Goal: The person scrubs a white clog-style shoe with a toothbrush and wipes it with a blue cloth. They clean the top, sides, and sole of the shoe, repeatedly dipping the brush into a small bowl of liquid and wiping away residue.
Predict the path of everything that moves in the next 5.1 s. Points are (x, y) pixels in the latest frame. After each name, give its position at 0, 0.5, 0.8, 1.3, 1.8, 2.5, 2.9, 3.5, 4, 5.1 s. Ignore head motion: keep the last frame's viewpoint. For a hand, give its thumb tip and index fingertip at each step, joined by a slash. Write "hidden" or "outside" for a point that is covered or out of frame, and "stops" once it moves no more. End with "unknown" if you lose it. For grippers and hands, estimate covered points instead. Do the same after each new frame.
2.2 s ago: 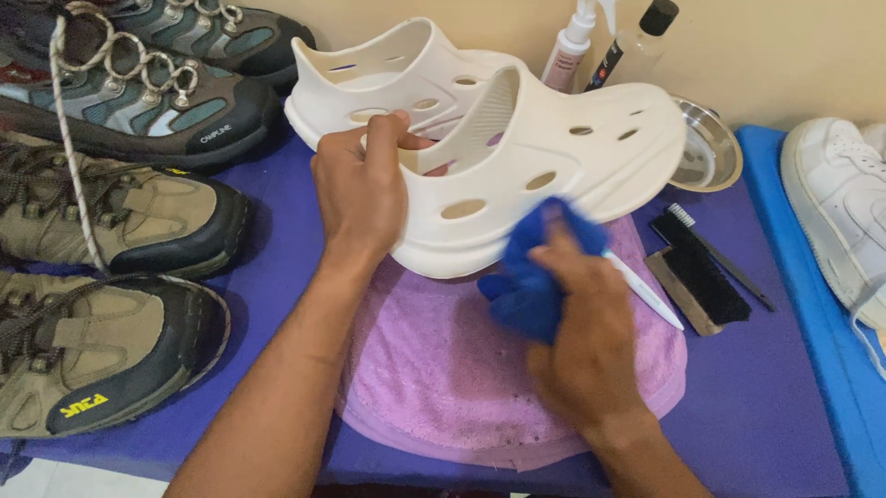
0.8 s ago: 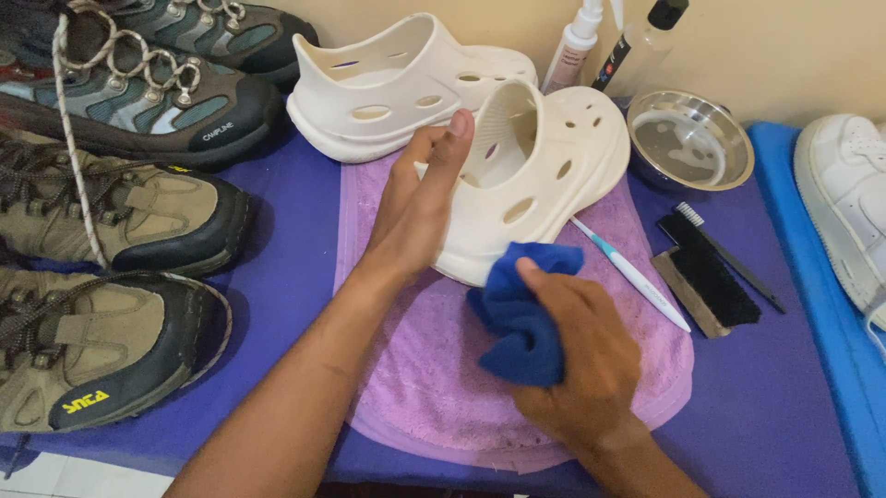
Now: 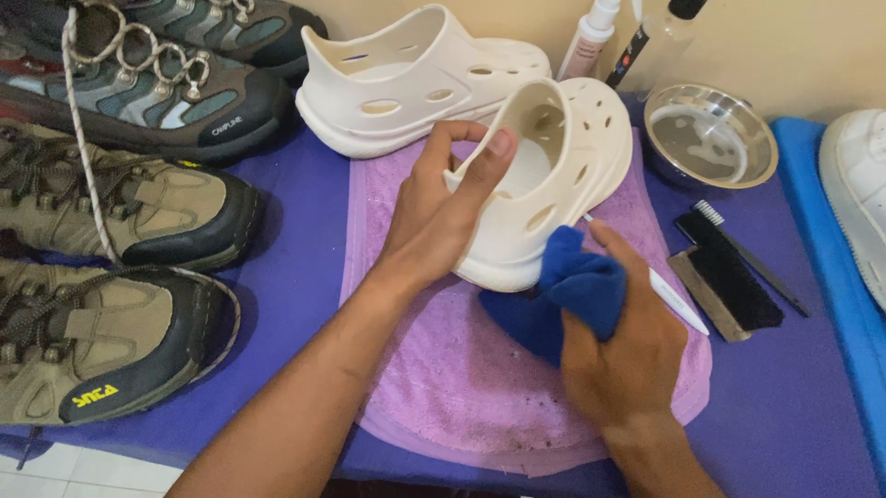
white clog shoe: (540, 180) (544, 171) (548, 173) (546, 176) (548, 199) (545, 183) (552, 173) (556, 195) (562, 193) (607, 173)
blue cloth: hidden hidden hidden hidden (790, 432) outside stops
white and teal toothbrush: (658, 282) (658, 282) (658, 282) (658, 282) (658, 282) (636, 279) (660, 257) (770, 189) (724, 200) (805, 178)
left hand: (500, 140)/(493, 147) (476, 124)/(500, 133) (469, 114)/(504, 131) (487, 161)/(533, 169) (498, 151)/(550, 167) (498, 141)/(549, 151) (499, 132)/(552, 133) (502, 147)/(553, 160) (515, 166)/(562, 179) (538, 197)/(588, 183)
right hand: (568, 298)/(595, 230) (602, 277)/(635, 225) (608, 278)/(639, 232) (622, 290)/(645, 249) (768, 380)/(764, 342) (647, 292)/(652, 272) (675, 287)/(693, 275) (785, 213)/(800, 198) (731, 225)/(749, 213) (819, 214)/(819, 209)

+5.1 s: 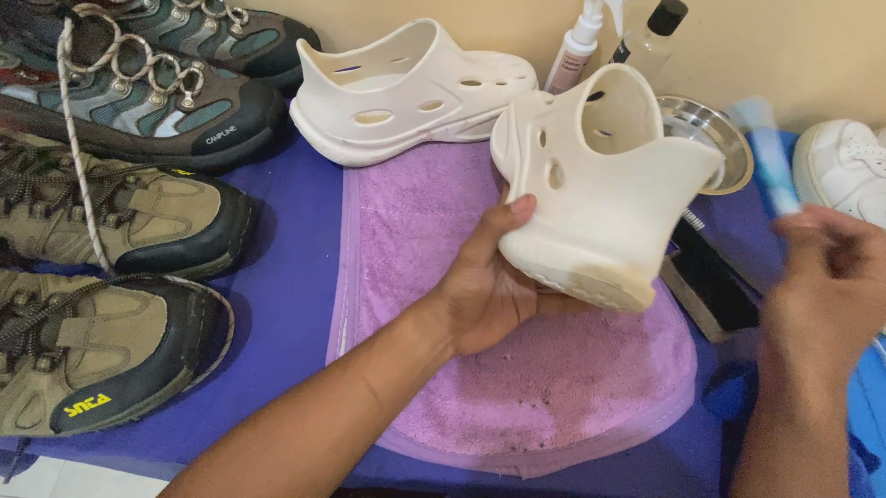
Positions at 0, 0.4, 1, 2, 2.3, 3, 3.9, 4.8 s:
white clog shoe: (595, 183) (580, 189) (569, 199) stops
white and teal toothbrush: (778, 187) (822, 312) (758, 337) (723, 358) (721, 353) (715, 345) (731, 359) (765, 352)
left hand: (530, 205)/(577, 192) (523, 218)/(574, 191) (533, 225)/(570, 203) (537, 225)/(572, 198) (537, 224)/(575, 199) (545, 229)/(581, 205) (530, 220)/(573, 204) (533, 224)/(577, 205)
right hand: (795, 222)/(794, 216) (744, 305)/(735, 279) (672, 297)/(739, 318) (636, 310)/(726, 338) (639, 305)/(735, 333) (637, 298)/(728, 324) (664, 340)/(719, 343) (688, 322)/(739, 335)

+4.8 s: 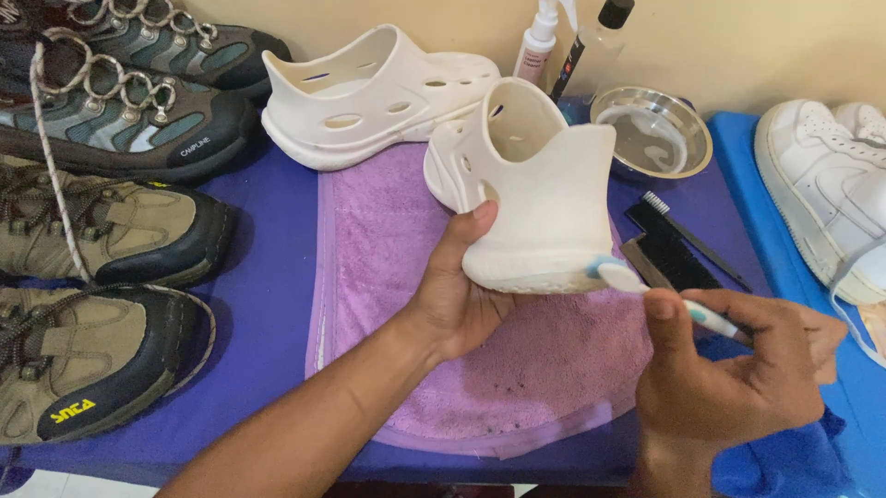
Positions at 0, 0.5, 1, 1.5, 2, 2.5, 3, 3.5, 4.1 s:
white clog shoe: (529, 187) (531, 195) (525, 186) (528, 186) (530, 189) (523, 179) (527, 188) (531, 169) (528, 167)
blue cloth: (782, 457) (782, 457) (782, 457) (782, 457) (782, 457) (782, 457) (776, 392) (522, 281) (475, 259)
white and teal toothbrush: (689, 308) (628, 316) (650, 329) (636, 321) (574, 318) (579, 318) (617, 323) stops
left hand: (490, 210)/(536, 191) (500, 219)/(540, 196) (476, 209)/(531, 196) (467, 202)/(538, 191) (474, 206)/(531, 201) (473, 199)/(522, 189) (483, 203)/(530, 199) (495, 210)/(542, 208) (496, 214)/(541, 225)
right hand: (635, 291)/(686, 302) (580, 285)/(658, 303) (594, 308)/(669, 315) (612, 326)/(666, 320) (553, 322)/(608, 309) (581, 316)/(604, 302) (814, 353)/(819, 346) (641, 265)/(732, 233) (478, 280)/(520, 256)

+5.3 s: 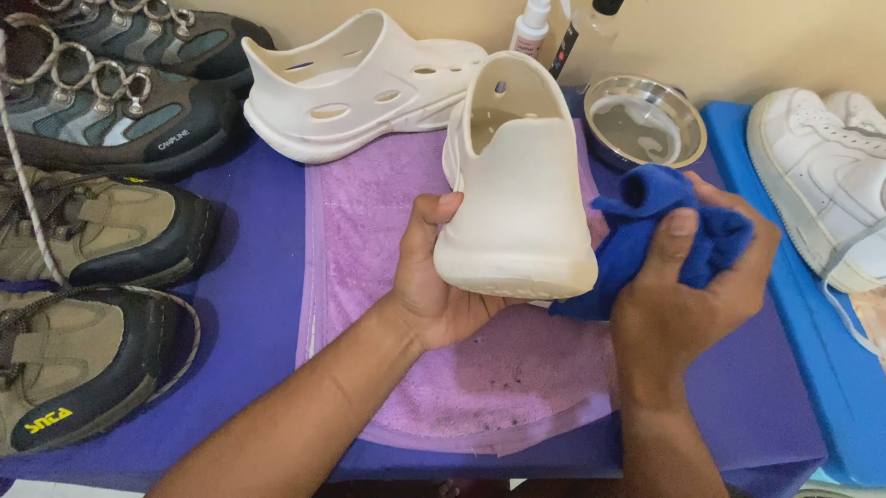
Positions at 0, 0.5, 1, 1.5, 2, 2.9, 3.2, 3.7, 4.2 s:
white clog shoe: (515, 180) (520, 184) (529, 197) (516, 169) (473, 174) (493, 220) (472, 222) (457, 219) (458, 233)
blue cloth: (658, 242) (763, 381) (731, 371) stops
white and teal toothbrush: (575, 308) (575, 308) (575, 308) (575, 308) (575, 308) (575, 308) (575, 308) (566, 316) (581, 262)
left hand: (455, 203)/(529, 184) (466, 212)/(531, 192) (518, 247)/(551, 203) (430, 188)/(493, 159) (267, 101)/(329, 62) (455, 196)/(454, 206) (446, 192)/(458, 162) (448, 200)/(446, 178) (446, 194)/(441, 174)
right hand: (689, 205)/(704, 198) (830, 302)/(787, 287) (685, 325)/(705, 276) (610, 267)/(644, 217) (684, 165)/(614, 214) (585, 225)/(615, 186) (560, 245)/(593, 170) (566, 325)/(553, 302) (587, 256)/(586, 283)

